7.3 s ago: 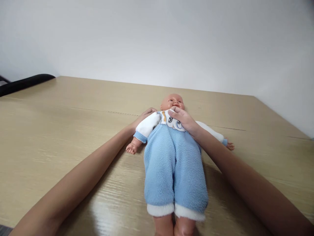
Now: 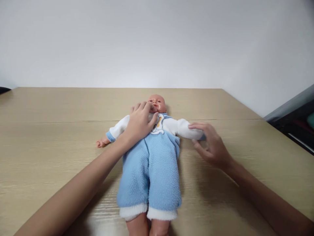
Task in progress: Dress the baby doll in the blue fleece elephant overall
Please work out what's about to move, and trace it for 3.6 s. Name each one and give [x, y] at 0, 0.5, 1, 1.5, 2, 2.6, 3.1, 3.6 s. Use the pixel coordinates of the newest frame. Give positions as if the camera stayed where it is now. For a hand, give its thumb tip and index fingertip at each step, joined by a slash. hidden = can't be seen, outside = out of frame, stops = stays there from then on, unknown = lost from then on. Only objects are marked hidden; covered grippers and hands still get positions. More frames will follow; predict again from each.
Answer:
left hand: [157, 114]/[156, 112] [130, 135]/[131, 137] [130, 134]/[130, 136] [130, 133]/[130, 134] [131, 127]/[135, 122] [181, 134]/[185, 118] [179, 131]/[182, 123] [172, 121]/[170, 112]
right hand: [193, 140]/[189, 129] [173, 133]/[178, 139] [172, 132]/[173, 131] [173, 132]/[174, 131] [193, 137]/[195, 121] [192, 137]/[199, 130] [191, 137]/[196, 129] [182, 146]/[181, 142]

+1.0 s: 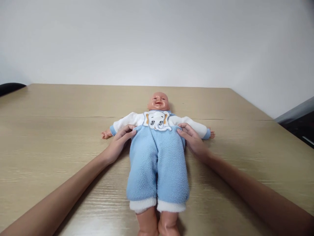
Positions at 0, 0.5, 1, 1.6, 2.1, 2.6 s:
left hand: [136, 130]/[136, 132] [136, 129]/[136, 131] [137, 123]/[141, 119] [187, 132]/[192, 117] [184, 129]/[188, 122] [179, 119]/[177, 109]
right hand: [178, 130]/[178, 129] [178, 130]/[179, 129] [198, 136]/[201, 120] [198, 136]/[205, 129] [198, 135]/[202, 128] [187, 145]/[187, 141]

